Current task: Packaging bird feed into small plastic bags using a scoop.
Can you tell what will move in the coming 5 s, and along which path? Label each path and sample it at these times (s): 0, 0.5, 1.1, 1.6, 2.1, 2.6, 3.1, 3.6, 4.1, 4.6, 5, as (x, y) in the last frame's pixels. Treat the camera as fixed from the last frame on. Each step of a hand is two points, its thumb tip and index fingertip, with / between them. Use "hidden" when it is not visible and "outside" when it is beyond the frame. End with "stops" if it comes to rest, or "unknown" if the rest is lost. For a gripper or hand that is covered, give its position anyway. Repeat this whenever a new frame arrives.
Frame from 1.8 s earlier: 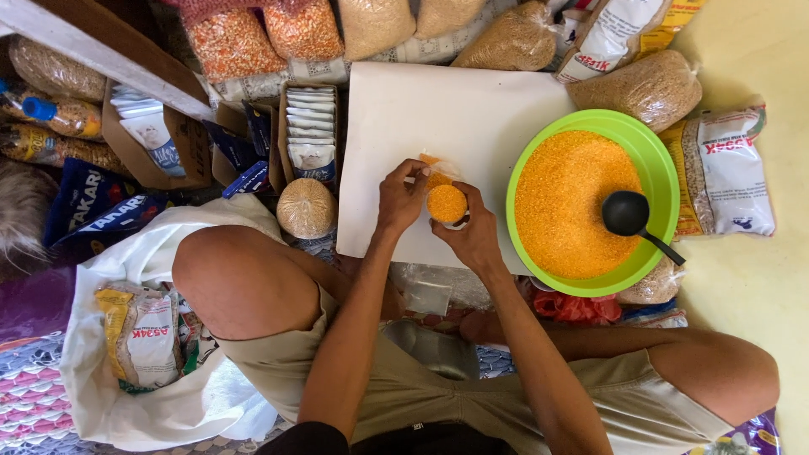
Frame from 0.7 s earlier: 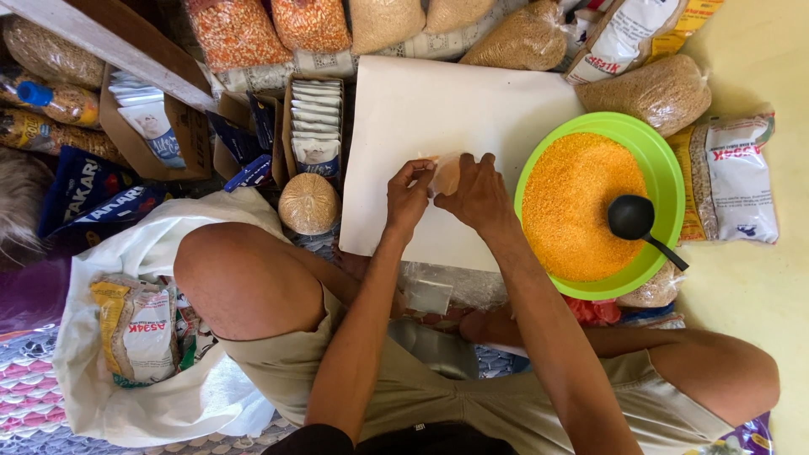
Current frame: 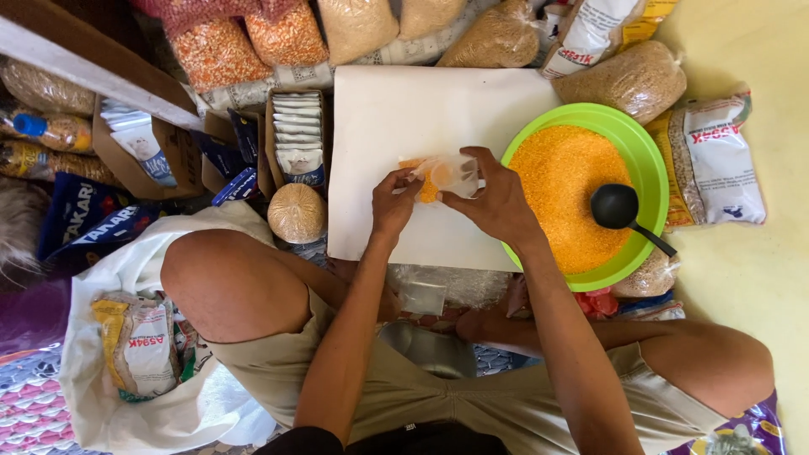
small clear plastic cup: (455, 176) (486, 178) (519, 210) (525, 212) (550, 215) (593, 213) (612, 215) (607, 210) (611, 206) (595, 201) (590, 200)
black plastic ladle: (616, 206) (616, 206) (616, 206) (609, 215) (587, 200) (644, 212) (650, 214) (658, 204) (676, 195) (609, 213) (644, 210)
left hand: (420, 178)/(415, 173) (413, 173)/(405, 175) (508, 183)/(522, 199) (517, 184)/(528, 206) (549, 190)/(547, 201) (590, 198)/(581, 191) (608, 191)/(599, 198) (594, 187)/(595, 201) (596, 183)/(594, 199) (582, 177)/(579, 195) (572, 183)/(576, 192)
right hand: (437, 198)/(466, 155) (470, 203)/(497, 156) (551, 220)/(571, 189) (630, 231)/(642, 235) (614, 210)/(617, 209) (676, 228)/(674, 229) (690, 228)/(687, 231) (696, 225)/(702, 230) (718, 222)/(711, 215) (636, 228)/(634, 229) (674, 232)/(675, 232)

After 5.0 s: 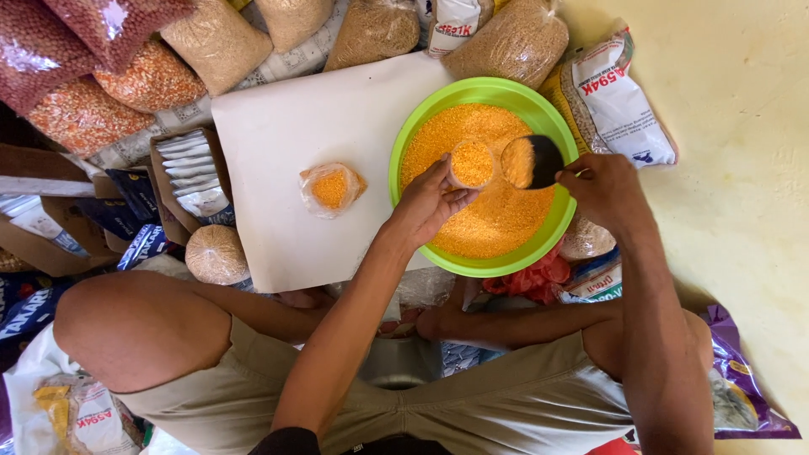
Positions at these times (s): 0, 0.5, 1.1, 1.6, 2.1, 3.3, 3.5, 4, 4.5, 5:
small clear plastic cup: (470, 166) (502, 166) (489, 167) (493, 169) (497, 174) (491, 173) (487, 173) (489, 169) (518, 163) (524, 167)
black plastic ladle: (532, 162) (529, 150) (527, 140) (530, 136) (515, 140) (531, 128) (526, 162) (503, 168) stops
left hand: (445, 153)/(457, 162) (480, 162)/(485, 164) (464, 161)/(474, 166) (465, 163)/(476, 167) (472, 161)/(480, 164) (465, 156)/(475, 168) (463, 156)/(475, 168) (464, 153)/(480, 165) (472, 173)/(459, 136) (475, 186)/(487, 155)
right hand: (562, 177)/(567, 176) (566, 165)/(566, 162) (567, 162)/(566, 154) (567, 157)/(566, 150) (554, 157)/(548, 154) (570, 146)/(568, 142) (553, 172)/(555, 172) (464, 207)/(501, 137) (503, 191)/(534, 136) (504, 188)/(539, 141)

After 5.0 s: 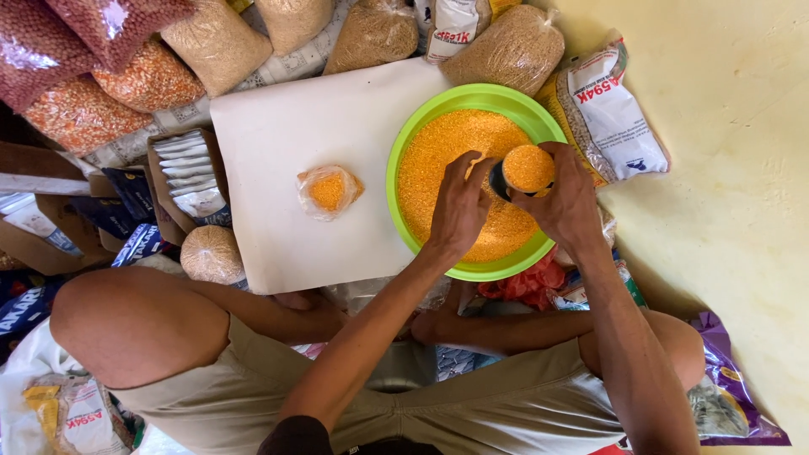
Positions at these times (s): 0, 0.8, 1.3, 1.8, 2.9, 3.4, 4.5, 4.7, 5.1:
small clear plastic cup: (528, 171) (388, 196) (326, 196) (324, 184) (313, 176) (317, 168) (418, 176) stops
small clear plastic bag of orange feed: (329, 191) (334, 185) (314, 175) (300, 176) (314, 182) (321, 176) (340, 187) stops
left hand: (479, 189)/(491, 159) (322, 182)/(316, 174) (307, 180)/(309, 172) (301, 175)/(306, 169) (300, 172)/(303, 166) (301, 171)/(301, 164) (392, 159)/(424, 174) (403, 150)/(431, 164) (399, 154)/(428, 169)
right hand: (508, 191)/(543, 147) (383, 228)/(386, 163) (321, 220)/(333, 177) (323, 204)/(329, 168) (318, 200)/(314, 154) (304, 188)/(325, 147) (510, 186)/(526, 168) (534, 191)/(557, 186) (537, 191)/(551, 198)

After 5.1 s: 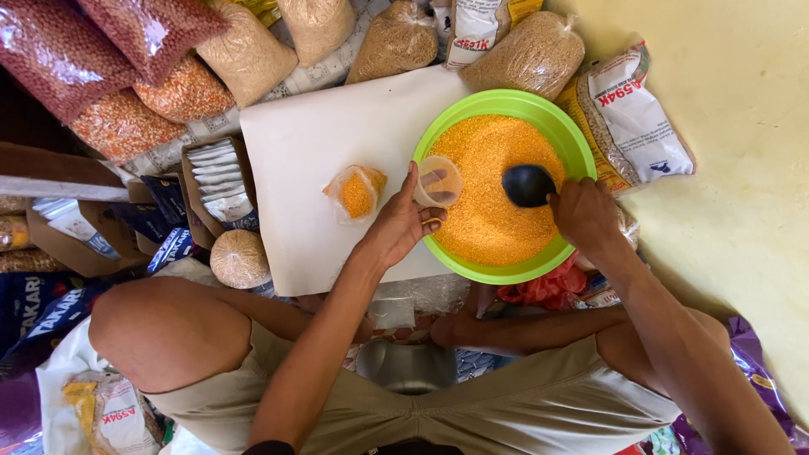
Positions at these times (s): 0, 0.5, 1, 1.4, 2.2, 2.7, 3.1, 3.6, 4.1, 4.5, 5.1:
small clear plastic cup: (436, 182) (449, 194) (480, 187) (514, 182) (520, 179) (518, 175) (507, 175) (478, 178) (512, 177) stops
black plastic ladle: (528, 186) (504, 173) (535, 171) (549, 170) (548, 163) (545, 153) (554, 144) (520, 191) (552, 164) (553, 159) (559, 147)
left hand: (413, 163)/(442, 176) (428, 174)/(451, 184) (464, 168)/(474, 176) (497, 169)/(508, 176) (500, 162)/(510, 179) (492, 160)/(501, 175) (482, 163)/(492, 173) (452, 167)/(463, 175) (492, 167)/(501, 174) (496, 166)/(504, 174) (494, 158)/(498, 175)
right hand: (553, 197)/(568, 203) (530, 175)/(534, 181) (565, 170)/(573, 175) (590, 178)/(595, 176) (590, 172)/(594, 176) (579, 171)/(580, 166) (596, 161)/(593, 156) (550, 195)/(554, 195) (590, 179)/(591, 172) (595, 174)/(590, 170) (604, 167)/(599, 156)

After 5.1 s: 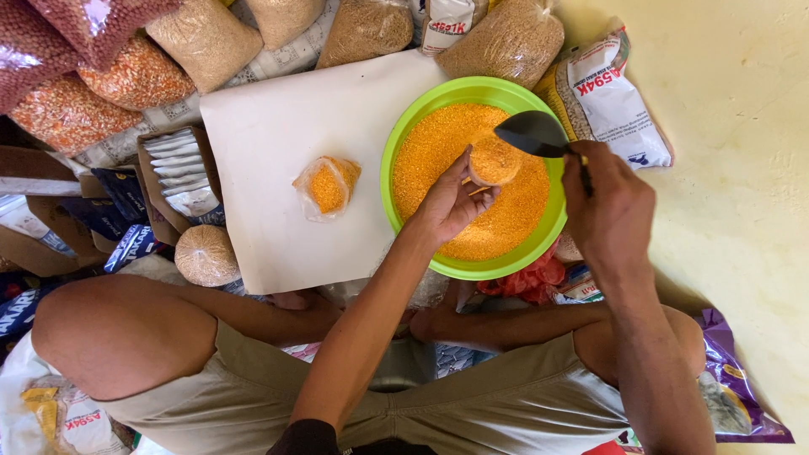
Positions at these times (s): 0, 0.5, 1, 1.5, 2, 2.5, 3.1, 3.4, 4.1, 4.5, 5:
small clear plastic cup: (493, 163) (492, 174) (493, 181) (490, 175) (491, 174) (489, 179) (471, 175) (468, 178) (374, 194) (307, 199) (316, 186)
black plastic ladle: (532, 134) (509, 159) (495, 165) (509, 157) (518, 146) (532, 142) (508, 163) stops
small clear plastic bag of orange feed: (327, 186) (327, 186) (327, 186) (327, 186) (327, 186) (327, 186) (327, 186) (327, 186) (332, 178) (331, 167) (323, 163)
left hand: (468, 146)/(473, 164) (470, 152)/(481, 170) (475, 168)/(476, 181) (468, 150)/(474, 171) (467, 150)/(470, 173) (467, 156)/(477, 175) (445, 155)/(468, 176) (446, 153)/(473, 176) (306, 183)/(294, 176) (291, 176)/(296, 172) (294, 170)/(297, 159)
right hand: (577, 155)/(572, 144) (550, 170)/(548, 167) (540, 179)/(537, 171) (551, 172)/(550, 167) (561, 162)/(556, 158) (571, 152)/(571, 152) (450, 219)/(486, 138) (454, 213)/(473, 151) (369, 226)/(375, 165) (300, 225)/(309, 175) (308, 210)/(319, 167)

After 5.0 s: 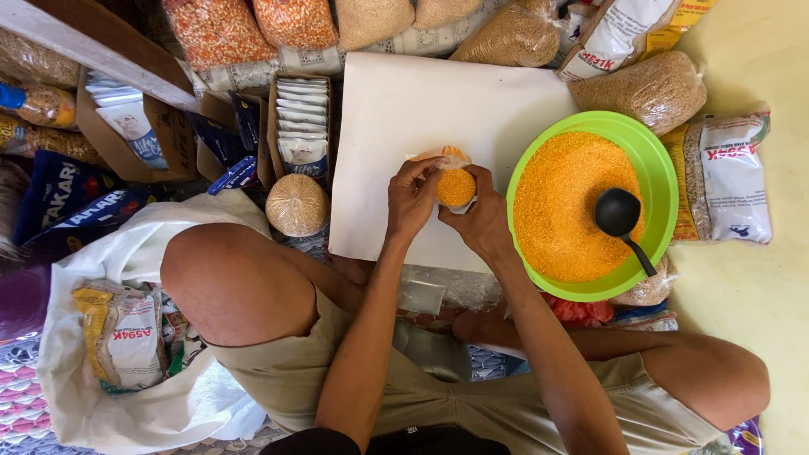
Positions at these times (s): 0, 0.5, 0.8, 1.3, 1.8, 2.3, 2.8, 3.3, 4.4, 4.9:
small clear plastic cup: (456, 190) (458, 181) (456, 180) (453, 180) (455, 179) (454, 179) (450, 168) (457, 163) (599, 209) (601, 202)
small clear plastic bag of orange feed: (444, 162) (441, 163) (444, 161) (444, 160) (446, 161) (443, 161) (438, 177) (439, 179) (447, 173) (448, 166)
left hand: (440, 168)/(445, 157) (445, 168)/(449, 155) (440, 166)/(442, 151) (439, 162)/(442, 147) (441, 162)/(444, 148) (433, 157)/(434, 147) (428, 150)/(431, 142) (428, 150)/(431, 146) (435, 147)/(443, 144) (436, 141)/(441, 136)
right hand: (442, 210)/(465, 172) (443, 202)/(466, 168) (443, 202)/(461, 166) (446, 201)/(464, 166) (439, 198)/(458, 163) (440, 195)/(457, 160) (439, 185)/(459, 146) (454, 172)/(472, 153) (585, 192)/(608, 186) (481, 158)/(481, 158)

